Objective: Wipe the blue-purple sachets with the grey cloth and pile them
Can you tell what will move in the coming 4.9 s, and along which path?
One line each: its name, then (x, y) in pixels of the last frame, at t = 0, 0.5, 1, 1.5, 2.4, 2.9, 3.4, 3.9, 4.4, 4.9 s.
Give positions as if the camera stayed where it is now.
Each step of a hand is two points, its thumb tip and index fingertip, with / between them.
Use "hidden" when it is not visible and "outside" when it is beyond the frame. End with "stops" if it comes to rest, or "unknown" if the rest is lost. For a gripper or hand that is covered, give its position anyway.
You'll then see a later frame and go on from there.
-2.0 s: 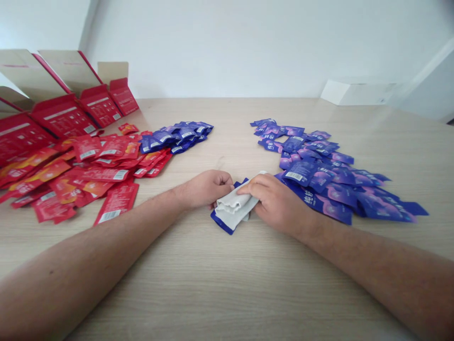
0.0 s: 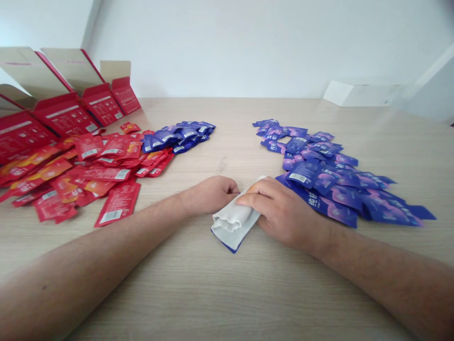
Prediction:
folded grey cloth: (236, 218) (239, 216) (231, 232) (230, 232) (230, 233) (231, 230) (233, 224) (231, 230) stops
blue-purple sachet: (231, 242) (227, 235) (224, 214) (224, 214) (224, 213) (229, 208) stops
right hand: (252, 211)/(236, 205) (251, 213)/(237, 211) (247, 222)/(233, 221) stops

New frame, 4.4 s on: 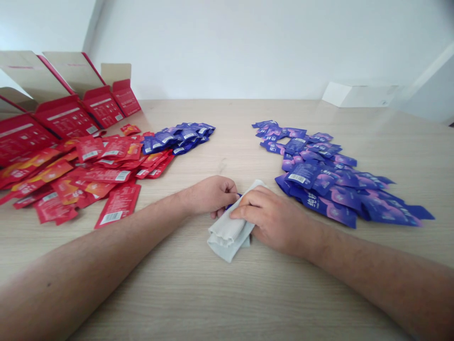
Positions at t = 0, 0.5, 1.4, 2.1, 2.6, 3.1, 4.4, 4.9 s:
blue-purple sachet: (228, 207) (228, 208) (222, 216) (224, 214) (237, 246) (228, 208) (229, 208) (237, 246)

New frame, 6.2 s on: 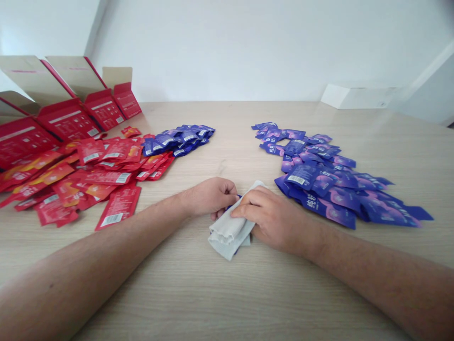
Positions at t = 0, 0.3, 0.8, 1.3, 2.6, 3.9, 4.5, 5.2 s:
folded grey cloth: (232, 228) (231, 231) (234, 224) (228, 237) (235, 223) (227, 240) (237, 218) (228, 237)
blue-purple sachet: (228, 209) (229, 209) (237, 248) (223, 216) (238, 244) (225, 216) (236, 239) (230, 209)
right hand: (247, 222)/(234, 219) (248, 223)/(233, 220) (248, 220)/(234, 217) (246, 226)/(232, 223) (248, 218)/(234, 213) (244, 230)/(230, 227) (249, 217)/(234, 212) (243, 229)/(230, 225)

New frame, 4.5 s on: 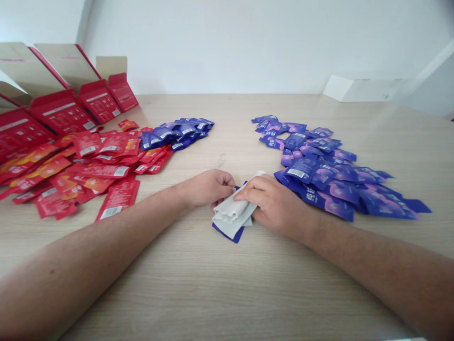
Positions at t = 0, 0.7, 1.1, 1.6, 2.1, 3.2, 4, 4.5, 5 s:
folded grey cloth: (235, 210) (226, 229) (225, 227) (224, 223) (219, 238) (219, 252) (231, 220) (233, 223) (236, 223)
blue-purple sachet: (234, 231) (229, 201) (231, 198) (233, 241) (231, 193) (228, 206) (164, 112) (171, 127) (171, 127)
left hand: (237, 194)/(234, 197) (238, 194)/(235, 198) (238, 195)/(236, 198) (237, 195)/(235, 198) (238, 195)/(235, 198) (238, 192)/(235, 195) (157, 105)/(153, 106) (200, 135)/(199, 136) (257, 146)/(255, 150)
right hand: (247, 209)/(233, 204) (241, 221)/(228, 217) (240, 222)/(227, 217) (239, 221)/(224, 215) (235, 228)/(221, 223) (237, 231)/(224, 228) (249, 211)/(233, 208) (253, 212)/(237, 209) (252, 213)/(239, 208)

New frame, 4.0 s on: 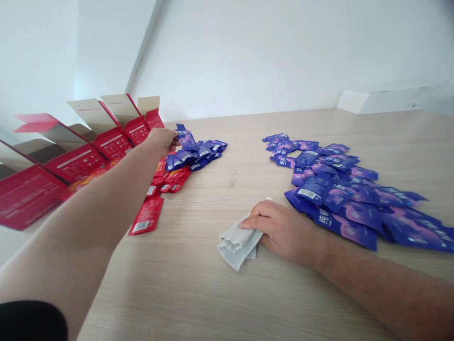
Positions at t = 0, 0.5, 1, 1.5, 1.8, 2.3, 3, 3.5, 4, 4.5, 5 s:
folded grey cloth: (240, 240) (242, 242) (245, 242) (247, 240) (245, 242) (245, 228) (263, 212) (273, 192) (236, 241) (241, 228) (242, 225)
blue-purple sachet: (186, 139) (191, 151) stops
blue-purple sachet: (282, 161) (282, 161) (282, 161) (285, 158) (274, 153) (237, 182) (241, 210) (239, 225) (231, 224) (227, 231) (234, 241)
left hand: (181, 136)/(178, 137) (215, 159)/(214, 159) (266, 167)/(265, 170) (287, 158)/(279, 160) (267, 146)/(264, 146) (237, 160)/(236, 163) (246, 193)/(243, 193) (242, 207)/(237, 213) (244, 211)/(240, 216) stops
right hand: (257, 231)/(242, 228) (261, 233)/(246, 229) (260, 234)/(248, 228) (261, 232)/(252, 229) (260, 234)/(248, 229) (263, 221)/(248, 212) (257, 211)/(251, 202) (271, 192)/(267, 182) (252, 234)/(238, 232) (256, 225)/(240, 221) (257, 222)/(241, 217)

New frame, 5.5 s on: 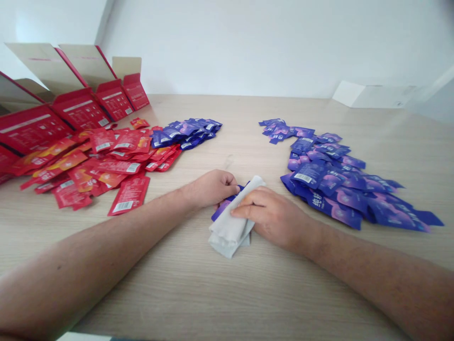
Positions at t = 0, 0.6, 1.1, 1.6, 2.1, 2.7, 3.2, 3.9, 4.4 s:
folded grey cloth: (232, 225) (242, 206) (231, 230) (235, 221) (239, 214) (237, 219) (234, 225) stops
blue-purple sachet: (223, 207) (224, 217) (223, 209) stops
right hand: (249, 216)/(234, 213) (253, 207)/(237, 203) (248, 218)/(234, 217) (250, 214)/(235, 212) (253, 212)/(237, 209) (252, 214)/(237, 212) (250, 217)/(235, 214) stops

